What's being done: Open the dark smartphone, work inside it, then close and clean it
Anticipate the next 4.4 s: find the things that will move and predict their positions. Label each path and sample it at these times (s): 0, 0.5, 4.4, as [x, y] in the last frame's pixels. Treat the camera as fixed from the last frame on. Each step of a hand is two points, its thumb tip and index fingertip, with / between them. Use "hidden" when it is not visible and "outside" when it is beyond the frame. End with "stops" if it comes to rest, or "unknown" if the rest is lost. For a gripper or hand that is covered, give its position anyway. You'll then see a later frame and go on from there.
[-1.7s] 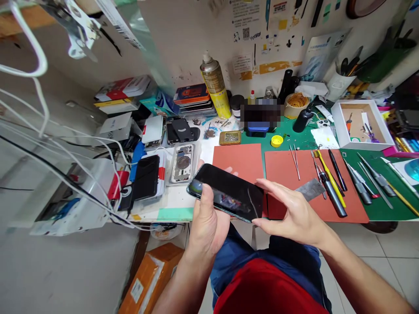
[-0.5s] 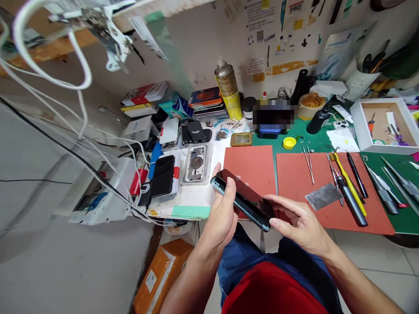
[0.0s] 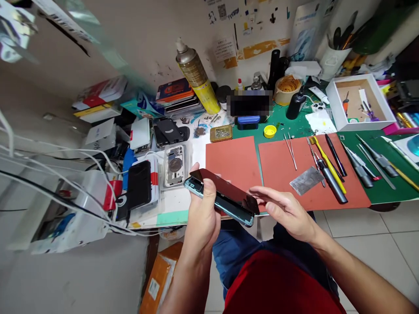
dark smartphone: [221, 196] [224, 196] [136, 227]
yellow toothbrush: [329, 164] [329, 164] [251, 218]
left hand: [205, 173]/[197, 163] [200, 177]/[204, 164] [45, 297]/[39, 228]
right hand: [260, 208]/[250, 191] [252, 217]/[250, 197] [273, 232]/[257, 213]

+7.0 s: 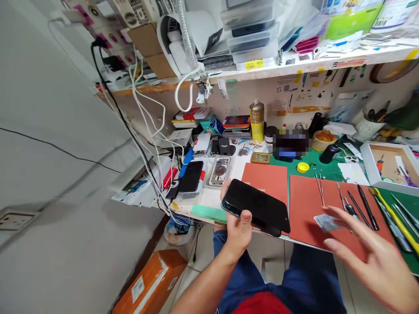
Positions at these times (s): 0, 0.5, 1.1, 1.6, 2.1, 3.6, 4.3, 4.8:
dark smartphone: [256, 208] [272, 223] [269, 219] [273, 224] [261, 263] [272, 256] stops
left hand: [245, 212]/[240, 184] [268, 224]/[258, 188] [268, 231]/[258, 191] [269, 267]/[254, 199] [264, 218]/[299, 267] [267, 234]/[268, 218] stops
right hand: [316, 240]/[318, 205] [287, 241]/[285, 206] [282, 242]/[281, 209] [276, 243]/[278, 199] [280, 263]/[257, 245] [277, 283]/[288, 262] [277, 284]/[291, 264] [280, 284]/[293, 260]

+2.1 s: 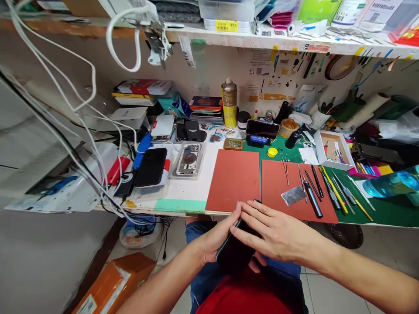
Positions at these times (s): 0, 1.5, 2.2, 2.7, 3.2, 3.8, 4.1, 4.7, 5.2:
dark smartphone: [237, 244] [247, 235] [247, 235] [249, 236] [249, 236] [249, 237] [250, 237] [252, 236] [252, 232]
left hand: [239, 202]/[270, 238] [241, 216]/[242, 202] [239, 216]/[242, 201] [242, 216]/[243, 202] [243, 219]/[249, 208] [244, 220]/[250, 207] [241, 218]/[248, 204] [243, 219]/[251, 203] [245, 215]/[251, 200]
right hand: [255, 239]/[234, 228] [251, 257]/[260, 236] [251, 258]/[263, 238] [254, 257]/[265, 234] [252, 258]/[264, 234] [250, 258]/[265, 234] [251, 258]/[265, 233] [248, 261]/[265, 234] [250, 263]/[263, 232]

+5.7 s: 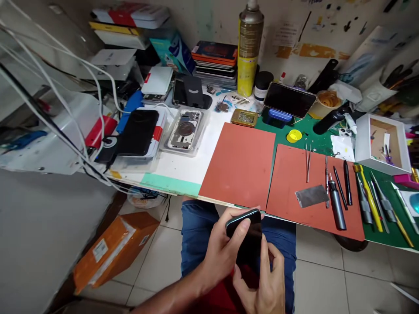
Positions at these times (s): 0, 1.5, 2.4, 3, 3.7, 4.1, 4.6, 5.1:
dark smartphone: [247, 239] [262, 252] [265, 257] [263, 264] [263, 256] [264, 254] [262, 262] [269, 258]
left hand: [248, 219]/[251, 215] [250, 226]/[253, 231] [254, 219]/[255, 222] [260, 224]/[262, 227] [260, 221]/[268, 217] [262, 221]/[277, 214] [271, 244]/[275, 211] [282, 257]/[294, 235]
right hand: [241, 260]/[265, 236] [273, 228]/[260, 228] [277, 227]/[265, 242] [274, 232]/[279, 260] [273, 223]/[268, 221] [278, 228]/[276, 218] [281, 226]/[275, 217] [277, 239]/[271, 236]

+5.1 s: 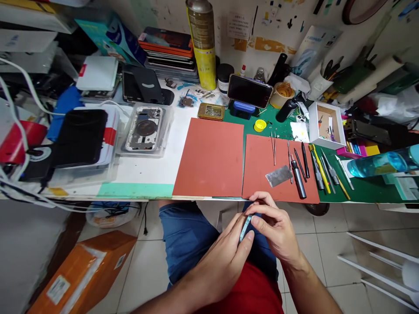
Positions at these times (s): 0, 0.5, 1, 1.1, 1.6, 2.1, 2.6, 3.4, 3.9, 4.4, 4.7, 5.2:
dark smartphone: [244, 235] [246, 234] [247, 232] [246, 232] [248, 232] [246, 233] [234, 234] [228, 225] [223, 217] [223, 214] stops
left hand: [254, 231]/[264, 211] [255, 235]/[265, 213] [257, 228]/[265, 209] [257, 227]/[264, 208] [257, 232]/[258, 209] [254, 234]/[264, 210] [228, 217]/[236, 200] [224, 200]/[225, 198] [216, 191]/[216, 192] [212, 187]/[221, 191] [208, 187]/[221, 187] [210, 187]/[223, 188]
right hand: [250, 218]/[245, 216] [251, 216]/[246, 216] [252, 214]/[246, 215] [252, 215]/[245, 214] [250, 225]/[245, 221] [247, 230]/[242, 226] [262, 212]/[254, 201] [257, 217]/[245, 222] [241, 239]/[250, 264] [239, 240]/[238, 254] [241, 238]/[236, 252] [244, 233]/[255, 257]

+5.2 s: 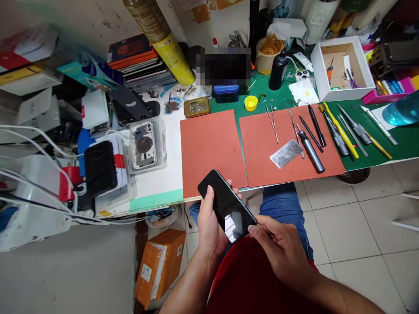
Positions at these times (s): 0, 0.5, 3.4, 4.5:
dark smartphone: [227, 206] [228, 206] [232, 223] [255, 230]
left hand: [212, 184]/[226, 182] [214, 184]/[227, 180] [213, 191]/[211, 191] [247, 225]/[252, 230]
right hand: [252, 225]/[268, 246] [250, 223]/[249, 231] unknown

